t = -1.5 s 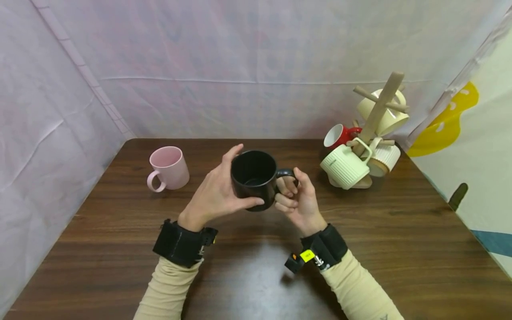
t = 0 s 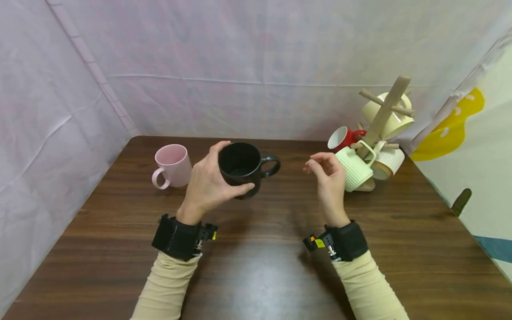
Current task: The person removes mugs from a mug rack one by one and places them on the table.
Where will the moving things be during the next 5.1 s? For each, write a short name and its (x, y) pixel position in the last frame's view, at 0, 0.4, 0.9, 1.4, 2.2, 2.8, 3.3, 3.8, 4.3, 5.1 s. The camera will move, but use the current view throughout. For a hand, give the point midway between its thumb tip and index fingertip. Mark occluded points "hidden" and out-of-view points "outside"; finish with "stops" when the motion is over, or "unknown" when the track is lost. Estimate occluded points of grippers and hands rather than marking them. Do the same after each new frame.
black mug: (241, 169) (236, 166) (232, 164) (226, 164) (220, 166) (214, 169) (212, 170) (210, 172) stops
left hand: (239, 164) (235, 161) (231, 159) (224, 159) (219, 160) (212, 164) (211, 166) (209, 168) stops

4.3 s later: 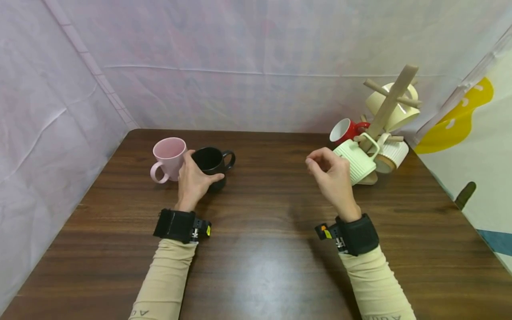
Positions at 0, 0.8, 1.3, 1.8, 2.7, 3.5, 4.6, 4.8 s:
left hand: (207, 163) (206, 162) (206, 162) (204, 161) (218, 155) (234, 172) stops
right hand: (305, 160) (308, 159) (310, 158) (309, 158) (314, 156) (315, 156) (309, 169) (310, 169)

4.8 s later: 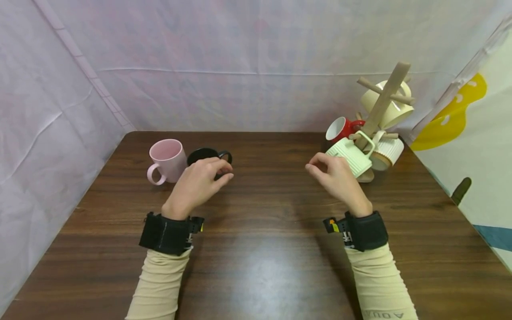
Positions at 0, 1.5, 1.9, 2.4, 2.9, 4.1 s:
right hand: (306, 167) (326, 157) (337, 151) (363, 134) (399, 116) (409, 95)

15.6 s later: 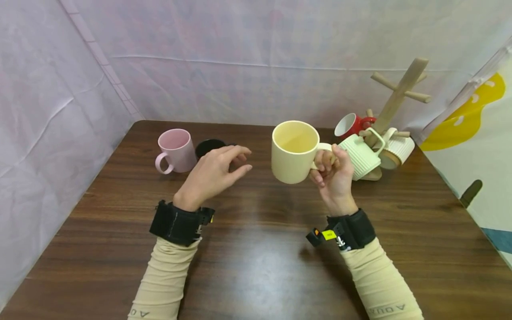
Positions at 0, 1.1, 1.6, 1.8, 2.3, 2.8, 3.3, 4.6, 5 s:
pale yellow mug: (294, 152) (271, 164) (267, 166) (266, 167) (265, 167) (264, 166) (260, 161) (251, 155) (251, 155)
left hand: (249, 161) (260, 165) (261, 163) (261, 165) (260, 164) (260, 164) (256, 161) (247, 154) (247, 153)
right hand: (330, 157) (308, 166) (305, 167) (303, 168) (302, 167) (300, 165) (315, 150) (311, 155) (310, 160)

